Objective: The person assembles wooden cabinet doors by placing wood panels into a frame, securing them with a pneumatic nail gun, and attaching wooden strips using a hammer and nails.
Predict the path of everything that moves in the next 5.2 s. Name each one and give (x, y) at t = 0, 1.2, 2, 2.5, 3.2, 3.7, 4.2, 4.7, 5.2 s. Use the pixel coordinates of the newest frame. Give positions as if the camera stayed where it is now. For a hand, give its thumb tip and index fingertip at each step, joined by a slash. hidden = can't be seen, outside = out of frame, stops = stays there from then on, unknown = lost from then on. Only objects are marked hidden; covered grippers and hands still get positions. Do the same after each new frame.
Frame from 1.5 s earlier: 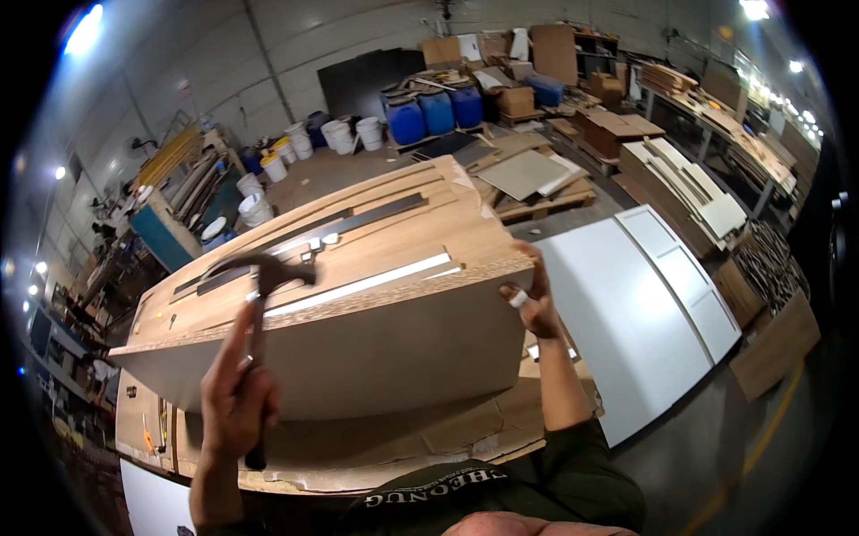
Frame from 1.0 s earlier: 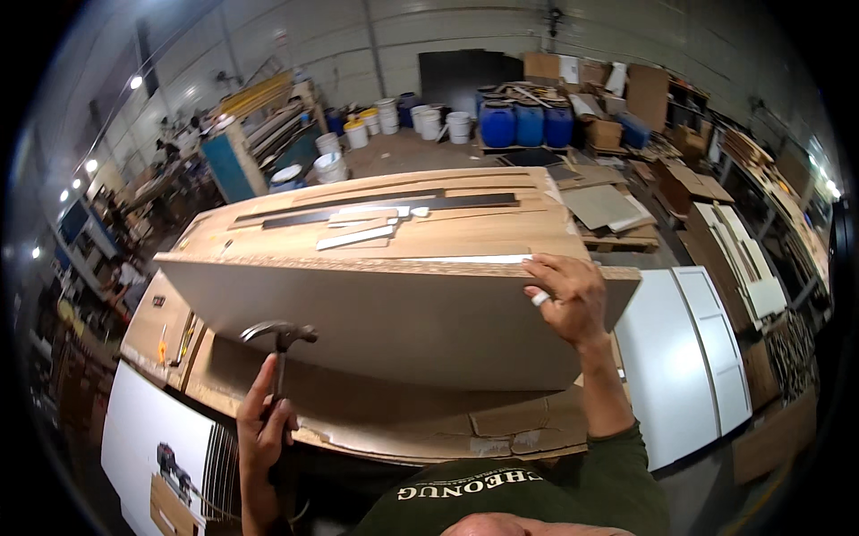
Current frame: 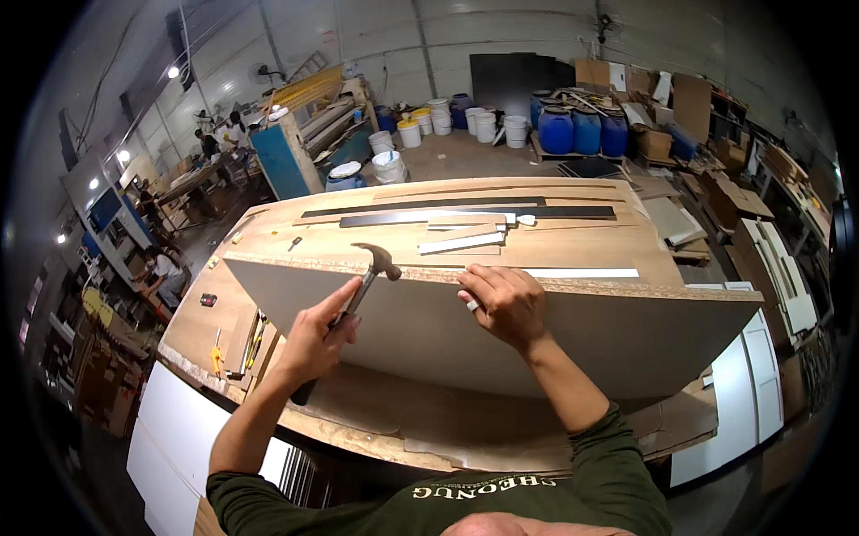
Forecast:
claw hammer with black grip: (350, 308) (299, 254) (232, 243) (229, 269) (313, 399) (313, 399) (313, 399) (335, 408) (355, 441)
white three-panel cabinet door: (470, 335) (450, 330) (413, 321) (411, 325) (402, 325) (407, 326) (433, 328) (418, 328) (402, 345)
left hand: (352, 316)/(356, 273) (296, 289)/(300, 249) (243, 256)/(239, 228) (232, 274)/(229, 254) (275, 339)/(256, 323) (242, 272)/(238, 255) (249, 285)/(235, 263) (335, 414)/(330, 413) (368, 441)/(369, 444)
right hand: (469, 290)/(469, 275) (470, 293)/(476, 284) (470, 286)/(481, 280) (468, 289)/(480, 283) (472, 300)/(484, 289) (476, 300)/(489, 292) (479, 307)/(481, 294) (477, 304)/(479, 291) (513, 287)/(531, 304)

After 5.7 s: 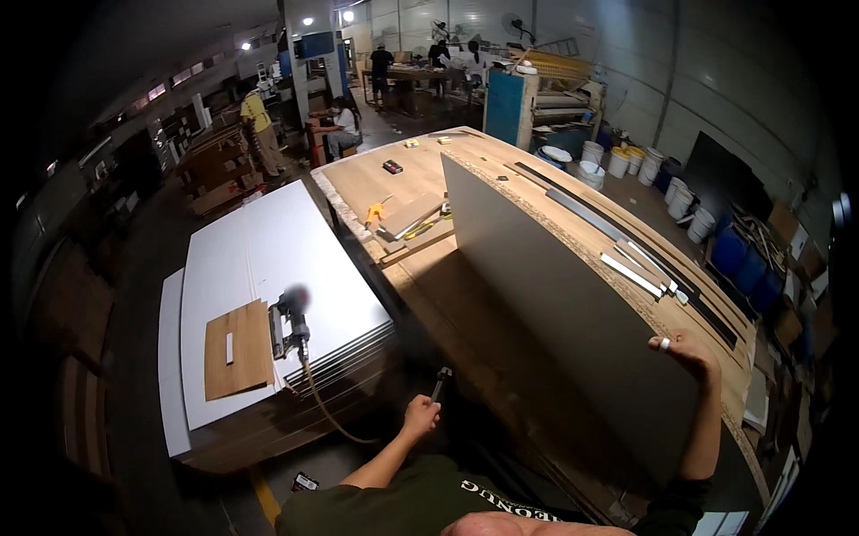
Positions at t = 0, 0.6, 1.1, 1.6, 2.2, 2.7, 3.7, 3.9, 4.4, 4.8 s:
claw hammer with black grip: (436, 394) (392, 427) (365, 416) (498, 419) (533, 422) (606, 367) stops
white three-panel cabinet door: (570, 315) (530, 396) (532, 420) (543, 429) (563, 444) (565, 459) (612, 495) (619, 467) outside outside
left hand: (440, 405)/(435, 406) (400, 429)/(396, 429) (362, 425)/(363, 424) (475, 411)/(483, 411) (506, 397)/(512, 402) (516, 375)/(532, 361) (456, 289)/(497, 284) (484, 279)/(510, 267) (502, 326)/(505, 311) (563, 389)/(573, 379)
right hand: (655, 341)/(659, 351) (542, 430)/(569, 434) (493, 483)/(519, 474) (485, 482)/(510, 472) (476, 476)/(503, 467) (480, 479)/(514, 470) outside outside unknown

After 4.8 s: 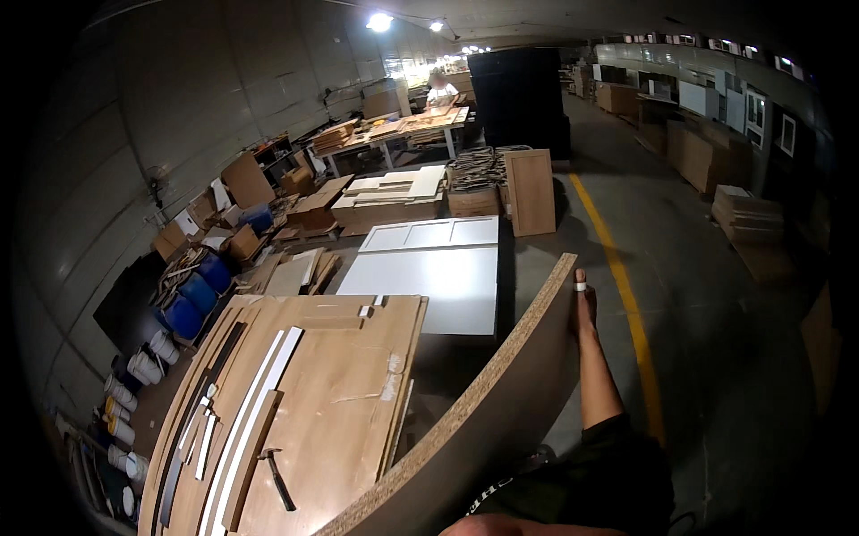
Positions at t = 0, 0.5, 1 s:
white three-panel cabinet door: (490, 409) (561, 364) (544, 311)
left hand: (303, 510)/(294, 501) (402, 423)/(394, 410) (478, 334)/(479, 321)
right hand: (579, 268)/(570, 296) (676, 253)/(666, 269) (727, 281)/(726, 280)

